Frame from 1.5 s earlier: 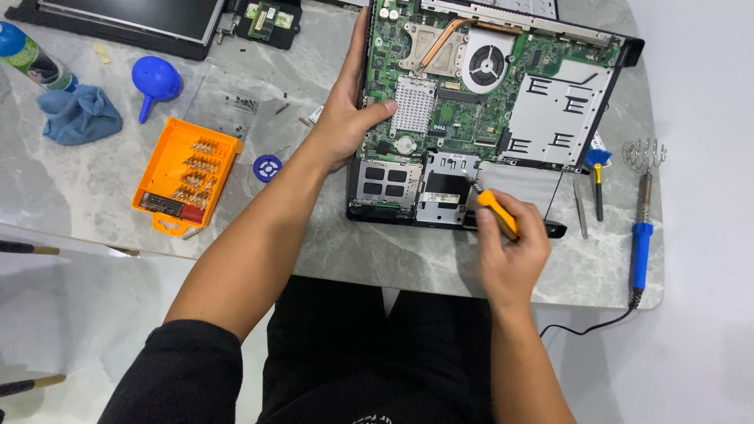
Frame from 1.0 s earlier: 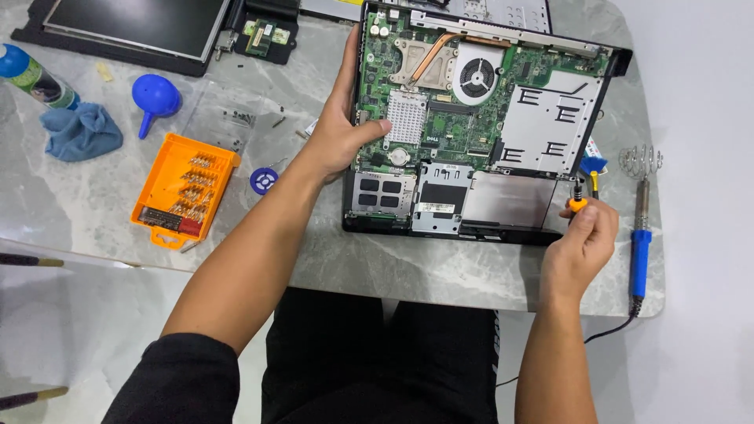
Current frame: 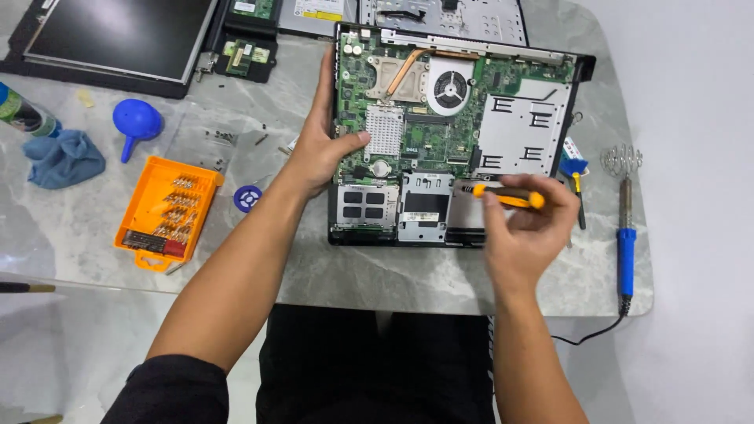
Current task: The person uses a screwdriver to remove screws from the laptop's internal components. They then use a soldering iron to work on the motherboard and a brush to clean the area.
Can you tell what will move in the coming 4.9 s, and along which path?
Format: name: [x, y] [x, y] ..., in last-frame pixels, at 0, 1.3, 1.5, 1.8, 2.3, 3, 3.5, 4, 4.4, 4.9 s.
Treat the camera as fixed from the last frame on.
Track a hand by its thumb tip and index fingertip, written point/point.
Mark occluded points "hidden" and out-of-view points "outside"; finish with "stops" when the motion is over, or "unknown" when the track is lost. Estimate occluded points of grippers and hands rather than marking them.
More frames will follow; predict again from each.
orange and black screwdriver: [504, 196] [376, 170] [378, 169] [376, 170] [381, 172] [409, 177] [410, 177] [411, 178] [410, 179] [448, 161]
right hand: [492, 192]/[534, 183] [374, 175]/[379, 151] [386, 178]/[386, 154] [377, 182]/[391, 172] [383, 182]/[395, 169] [420, 188]/[451, 181] [422, 185]/[450, 182] [422, 184]/[452, 180] [423, 186]/[451, 179] [457, 176]/[486, 176]

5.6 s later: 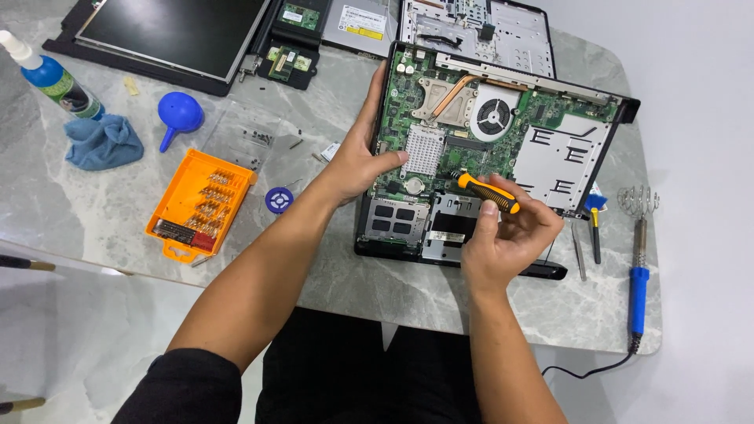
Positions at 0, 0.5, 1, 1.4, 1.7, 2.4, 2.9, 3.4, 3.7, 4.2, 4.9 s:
open laptop base with green motherboard: [487, 160] [486, 161] [487, 160] [487, 160] [487, 160] [487, 160] [487, 160] [487, 160] [486, 161] [483, 164] [462, 176]
orange and black screwdriver: [483, 190] [483, 188] [485, 190] [482, 188] [483, 190] [483, 192] [483, 191] [484, 191] [490, 187] [575, 239] [599, 275]
left hand: [406, 155]/[380, 67] [407, 154]/[380, 65] [406, 153]/[379, 65] [407, 153]/[380, 65] [407, 153]/[380, 66] [407, 154]/[379, 65] [407, 154]/[380, 65] [406, 154]/[378, 65] [408, 154]/[380, 64] [402, 139]/[377, 66] [385, 149]/[364, 77]
right hand: [494, 201]/[522, 203] [492, 200]/[521, 203] [495, 201]/[524, 206] [492, 199]/[520, 202] [492, 200]/[520, 204] [493, 201]/[523, 206] [491, 201]/[522, 204] [493, 201]/[522, 204] [496, 199]/[525, 205] [599, 255]/[619, 273] [591, 293]/[601, 282]

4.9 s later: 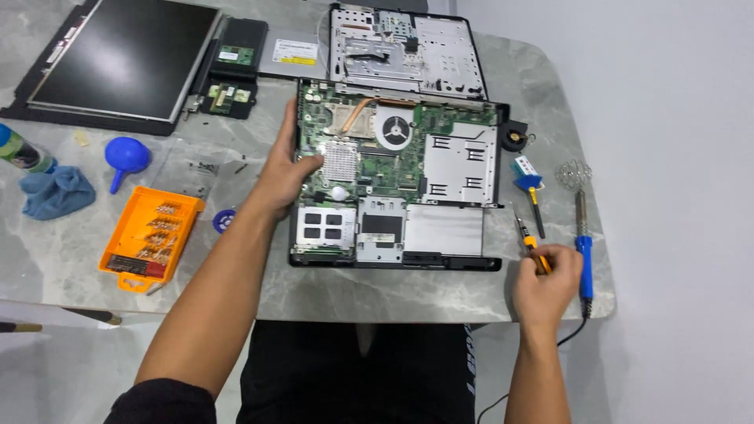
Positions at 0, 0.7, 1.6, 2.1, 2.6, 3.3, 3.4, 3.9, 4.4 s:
open laptop base with green motherboard: [397, 177] [390, 217] [398, 225] stops
orange and black screwdriver: [534, 249] [524, 243] [526, 245] [523, 244] [522, 245] [522, 244] [520, 245] [517, 244] [526, 242]
left hand: [316, 162]/[285, 101] [325, 188]/[294, 140] [340, 199]/[300, 149] [325, 229]/[306, 177] [241, 235]/[228, 193] [256, 237]/[235, 198] [249, 238]/[234, 197] [253, 232]/[239, 199] [259, 233]/[249, 200]
right hand: [531, 267]/[535, 255] [519, 252]/[529, 245] [518, 251]/[530, 245] [517, 249]/[531, 245] [519, 250]/[531, 247] [517, 253]/[528, 245] [518, 253]/[528, 244] [520, 254]/[527, 246] [531, 253]/[537, 243]

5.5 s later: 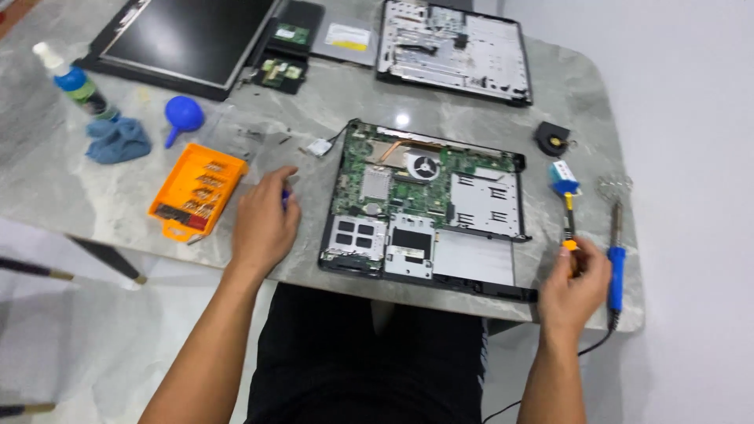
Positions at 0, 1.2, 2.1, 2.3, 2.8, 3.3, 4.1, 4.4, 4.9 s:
orange and black screwdriver: [571, 250] [549, 253] stops
blue-handled soldering iron: [616, 258] [616, 258] [647, 248] [635, 244] [661, 245] [629, 258] [615, 257] stops
small blue solder spool: [285, 196] [285, 196] [288, 195] [289, 190] [290, 189] [292, 177] [287, 173] stops
left hand: [292, 199]/[294, 168] [299, 200]/[306, 178] [304, 200]/[282, 167] [303, 197]/[280, 165] [299, 195]/[293, 171] [304, 183]/[290, 158] [347, 218]/[325, 197] [332, 221]/[335, 203] [348, 213]/[333, 193]
right hand: [566, 251]/[577, 241] [589, 256]/[604, 253] [631, 283]/[640, 286] [624, 284]/[633, 281] [642, 286]/[649, 287] [627, 288]/[636, 290] [577, 279]/[605, 268] [506, 269]/[511, 260] [514, 269]/[525, 257]

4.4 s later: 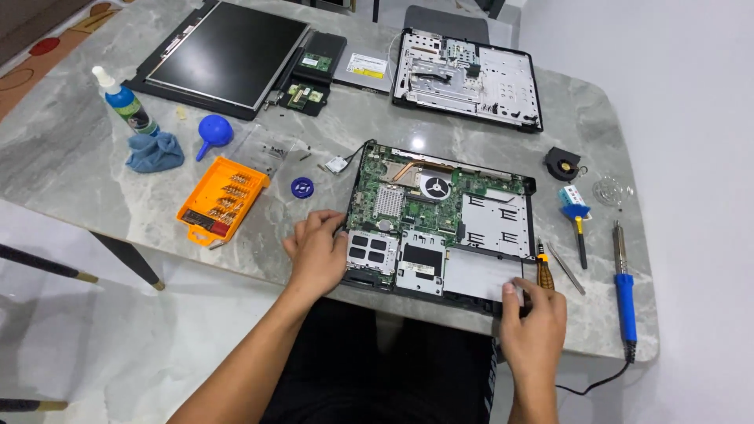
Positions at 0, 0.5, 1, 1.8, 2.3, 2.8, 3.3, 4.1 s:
open laptop base with green motherboard: [438, 231] [442, 220] [425, 192] [432, 194] [430, 199] [431, 202] [428, 200] [437, 181]
orange and black screwdriver: [543, 270] [543, 270] [563, 230] [393, 139] [391, 110] [405, 117] [536, 174] [420, 210]
left hand: [343, 234]/[346, 218] [358, 227]/[345, 208] [336, 221]/[330, 194] [346, 228]/[333, 197] [341, 228]/[329, 199] [342, 231]/[331, 200] [348, 231]/[332, 200] [351, 222]/[326, 188]
right hand: [509, 288]/[515, 280] [518, 289]/[529, 278] [569, 253]/[580, 247] [392, 149]/[400, 139] [399, 121]/[408, 105] [418, 127]/[428, 113] [544, 199]/[566, 192] [411, 222]/[418, 211]

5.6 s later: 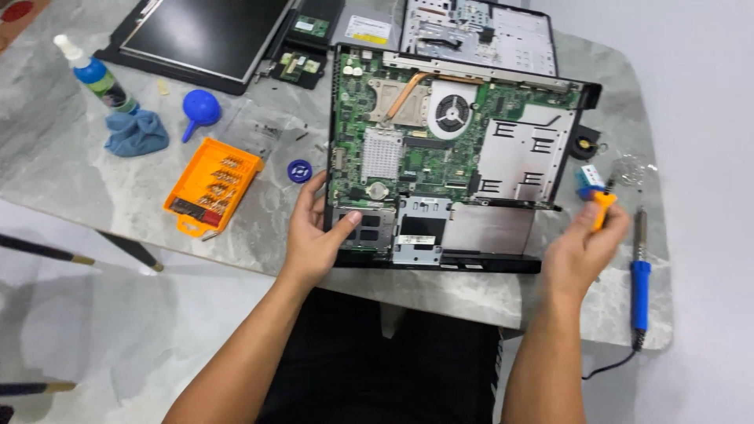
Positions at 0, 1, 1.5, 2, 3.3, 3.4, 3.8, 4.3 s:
open laptop base with green motherboard: [450, 160] [469, 162] [474, 163] [476, 164] [469, 166] [465, 169] [461, 189] [456, 202]
orange and black screwdriver: [601, 208] [605, 230] [602, 229] [602, 231] [600, 229] [597, 229] [577, 232] [569, 235]
left hand: [356, 213]/[329, 173] [371, 194]/[343, 153] [346, 190]/[341, 154] [353, 194]/[344, 155] [358, 204]/[341, 157] [369, 216]/[344, 162] [404, 284]/[387, 182] [402, 281]/[392, 204]
right hand: [599, 208]/[595, 209] [569, 212]/[584, 231] [569, 214]/[583, 233] [566, 218]/[582, 235] [565, 215]/[577, 235] [565, 215]/[578, 234] [554, 225]/[563, 239] [547, 235]/[561, 245]

